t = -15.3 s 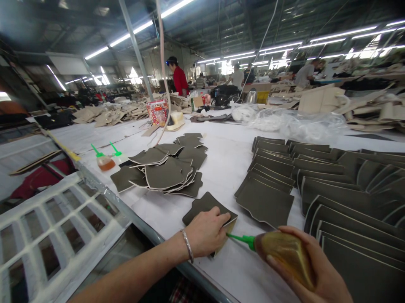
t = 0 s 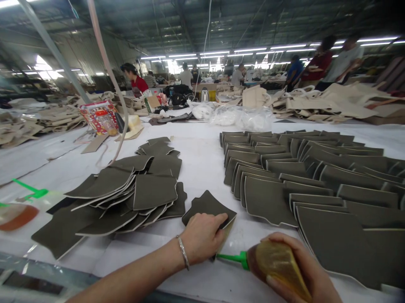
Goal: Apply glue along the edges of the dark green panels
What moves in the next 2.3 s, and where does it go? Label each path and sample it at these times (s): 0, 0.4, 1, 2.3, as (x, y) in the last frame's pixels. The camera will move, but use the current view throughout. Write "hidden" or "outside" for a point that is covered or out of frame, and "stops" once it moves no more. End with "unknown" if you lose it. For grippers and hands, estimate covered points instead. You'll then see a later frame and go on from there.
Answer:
amber glue bottle with green nozzle: hidden (280, 266) (277, 268) (291, 246)

